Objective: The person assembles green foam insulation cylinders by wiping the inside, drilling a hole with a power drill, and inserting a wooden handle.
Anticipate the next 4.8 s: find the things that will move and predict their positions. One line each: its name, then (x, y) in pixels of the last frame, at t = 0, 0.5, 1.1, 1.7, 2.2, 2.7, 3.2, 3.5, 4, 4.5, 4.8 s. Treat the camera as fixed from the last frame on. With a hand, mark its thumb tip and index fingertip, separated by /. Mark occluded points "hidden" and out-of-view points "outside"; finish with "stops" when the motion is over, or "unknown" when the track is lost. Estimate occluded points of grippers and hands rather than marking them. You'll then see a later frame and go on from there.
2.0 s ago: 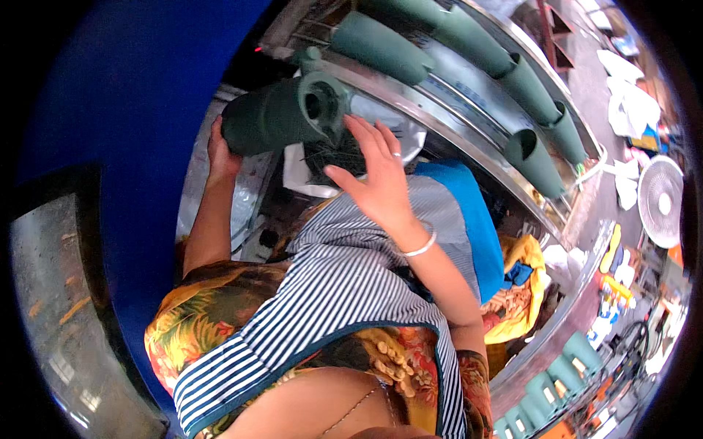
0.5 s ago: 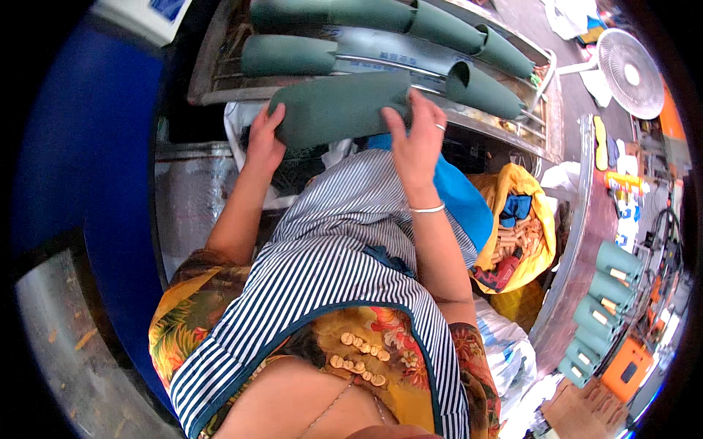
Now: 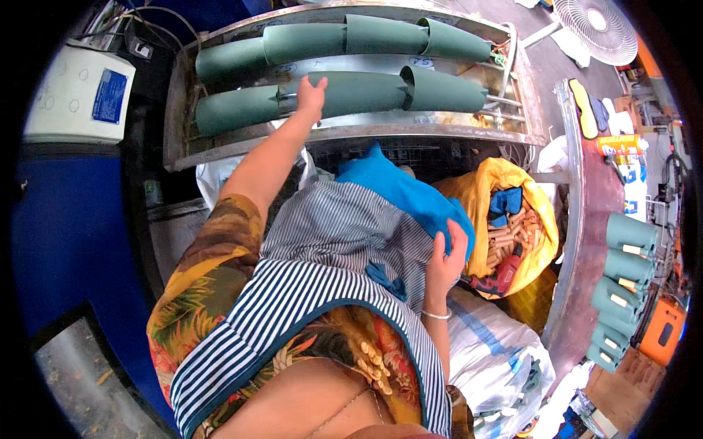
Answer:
green cylinder jug body: (357, 93) (370, 106) stops
green cylinder jug body: (237, 110) (237, 110) (247, 126) (239, 134) (242, 136) (329, 183) (336, 192) (369, 166) (431, 183) (450, 236) (469, 240)
blue wiping cloth: (505, 205) (505, 205) (505, 205) (499, 205) (507, 191) (267, 184) (335, 157) (469, 126) (462, 210) (493, 206) (505, 204)
left hand: (327, 78)/(309, 76) (263, 111)/(264, 106) (214, 111)/(210, 93) (221, 120)/(213, 93) (234, 112)/(223, 94) (276, 201)/(237, 159) (300, 220)/(279, 192) (335, 197)/(310, 174) (321, 156)/(346, 164) (392, 203)/(404, 176) (400, 214)/(405, 202)
right hand: (441, 235)/(451, 224) (441, 233)/(445, 224) (471, 232)/(478, 224) (511, 209)/(513, 211) (533, 190)/(530, 174) (278, 215)/(264, 178) (324, 223)/(326, 148) (418, 163)/(463, 142) (523, 190)/(493, 139) (471, 224)/(467, 203) (527, 220)/(522, 209)

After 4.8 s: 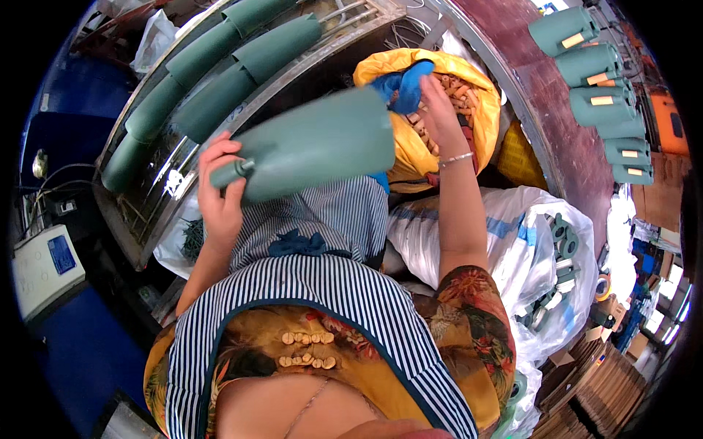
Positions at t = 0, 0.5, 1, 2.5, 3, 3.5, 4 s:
green cylinder jug body: (311, 145) (309, 171) (316, 186) stops
red power drill: (468, 137) (459, 151) (451, 177) (381, 206) (384, 208) (375, 209) (367, 208)
left hand: (245, 174)/(241, 162) (252, 188)/(249, 170) (264, 194)/(259, 180) (280, 206)/(269, 193) stops
right hand: (423, 81)/(415, 76) (462, 161)/(452, 161) (456, 195)/(442, 183) (404, 229)/(388, 231) (406, 229)/(392, 232) (394, 233)/(383, 236) (388, 235)/(376, 233)

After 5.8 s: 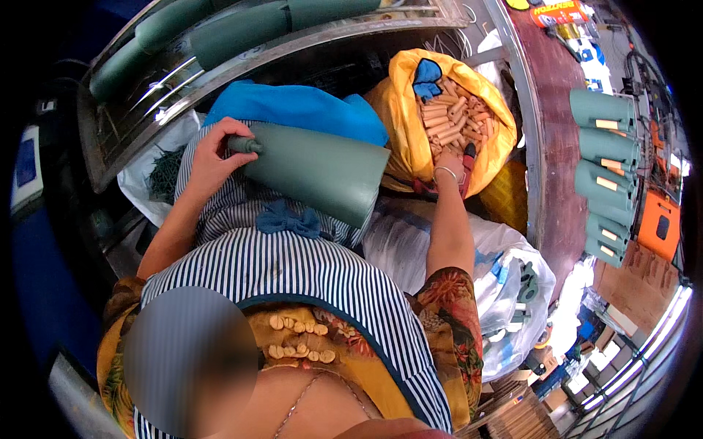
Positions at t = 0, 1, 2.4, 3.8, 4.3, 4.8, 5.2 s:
green cylinder jug body: (315, 170) (310, 199) (319, 131) (480, 226) (357, 199) (338, 195) (299, 291)
wooden handle: hidden (262, 202) (276, 134) (320, 77) (303, 95) (286, 105) (233, 123)
green ring base cap: hidden hidden hidden hidden (389, 416) (485, 316) (436, 238)
left hand: (254, 161)/(247, 138) (265, 203)/(257, 180) (311, 136)/(329, 139) (329, 124)/(337, 96) (273, 110)/(281, 91) (245, 127)/(255, 106) (183, 154)/(205, 118)
right hand: (442, 153)/(445, 153) (265, 216)/(270, 196) (400, 183)/(433, 136) (431, 232)/(423, 223) (391, 397)/(393, 406) (482, 333)/(502, 315) (420, 290)/(445, 229)

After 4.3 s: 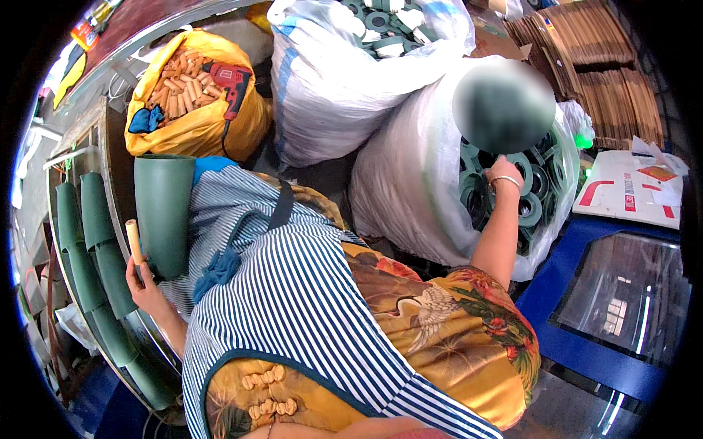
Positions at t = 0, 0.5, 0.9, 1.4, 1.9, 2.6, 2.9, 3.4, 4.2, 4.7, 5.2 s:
green cylinder jug body: (165, 212) (154, 219) (126, 268) (152, 262) (146, 242) (153, 219) (104, 125) outside outside stops
green cylinder jug body: hidden hidden hidden hidden hidden hidden hidden hidden (278, 377) (282, 367) (231, 382)
wooden handle: (134, 241) (132, 256) (126, 292) (118, 251) (125, 253) (192, 215) (178, 66) outside hidden hidden hidden
green and white lid: hidden hidden hidden hidden hidden (119, 247) (95, 102) hidden hidden hidden hidden
green ring base cap: (512, 176) (307, 52) (127, 177) (141, 185) (171, 151) hidden hidden hidden hidden hidden hidden
left hand: (142, 264)/(133, 257) (142, 287)/(132, 279) (128, 333)/(119, 316) (107, 285)/(122, 279) (137, 287)/(122, 282) (183, 248)/(175, 234) (126, 119)/(130, 89) (202, 335)/(194, 333) (289, 359)/(294, 361) (304, 363)/(310, 363) (276, 393)/(268, 386)
right hand: (484, 167)/(501, 166) (324, 53)/(310, 31) (154, 185)/(128, 166) (190, 217)/(147, 198) (160, 141)/(152, 159) (167, 171)/(170, 171) (159, 95)/(153, 92) outside (139, 48)/(127, 39) (104, 181)/(94, 185) (214, 357)/(199, 371)

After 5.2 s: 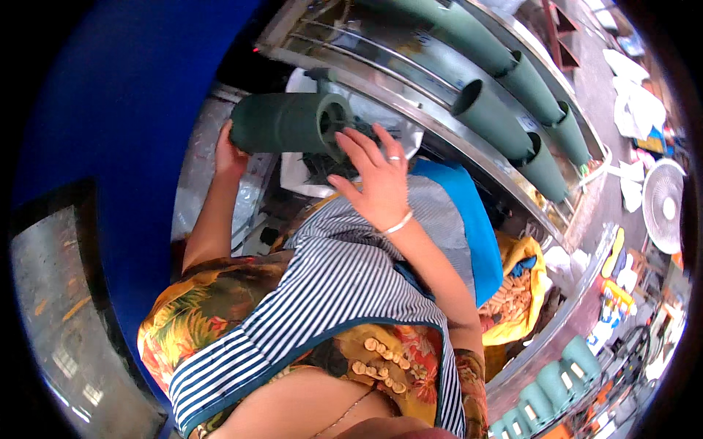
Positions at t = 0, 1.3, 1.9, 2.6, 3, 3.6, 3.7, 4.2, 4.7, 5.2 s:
green cylinder jug body: (290, 122) (392, 63) (368, 72) stops
green cylinder jug body: (568, 134) (568, 134) (568, 134) (622, 234) (579, 259) (544, 244) (546, 240) (558, 264) (549, 267) (558, 336)
blue wiping cloth: (524, 266) (524, 266) (524, 266) (524, 266) (524, 266) (508, 266) (504, 263) (502, 262) (514, 272) (542, 319)
left hand: (230, 124)/(243, 117) (363, 30)/(352, 19) (312, 39)/(313, 28) (306, 22)/(300, 11) (563, 188)/(577, 169) (551, 219)/(554, 206) (546, 220)/(555, 208) (548, 241)/(562, 231) (538, 251)/(550, 240) (525, 325)/(561, 318)
right hand: (340, 179)/(348, 139) (494, 181)/(513, 171) (571, 163)/(573, 168) (627, 230)/(629, 236) (555, 243)/(557, 243) (506, 265)/(509, 267) (514, 270)/(514, 267) (510, 267)/(511, 264) (515, 274)/(512, 272) (525, 327)/(549, 309)

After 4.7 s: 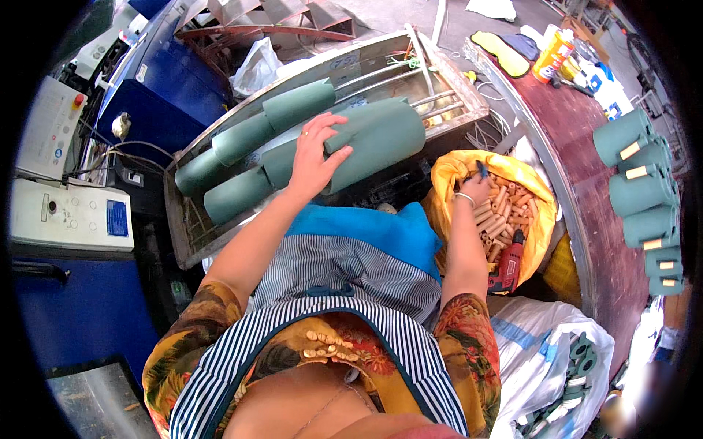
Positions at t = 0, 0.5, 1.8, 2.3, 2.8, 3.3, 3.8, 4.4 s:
green cylinder jug body: (371, 143) (405, 151) (377, 207) (364, 243) (378, 254) (383, 261) (405, 246) (402, 251)
blue wiping cloth: (479, 172) (382, 170) (442, 259) (475, 201) stops
red power drill: (509, 266) (509, 266) (509, 266) (508, 266) (497, 294) (456, 282) (436, 285) (433, 291)
left hand: (350, 151)/(337, 138) (378, 191)/(372, 149) (327, 242)/(323, 223) (318, 253)/(318, 242) (325, 260)/(327, 253) (335, 264)/(328, 257) (354, 260)/(348, 253) (349, 264)/(344, 257)
right hand: (479, 172)/(480, 175) (366, 192)/(363, 161) (437, 226)/(428, 220) (504, 276)/(501, 281) (498, 311)/(488, 300) (489, 320)/(463, 305) (464, 306)/(453, 298) (460, 313)/(447, 307)

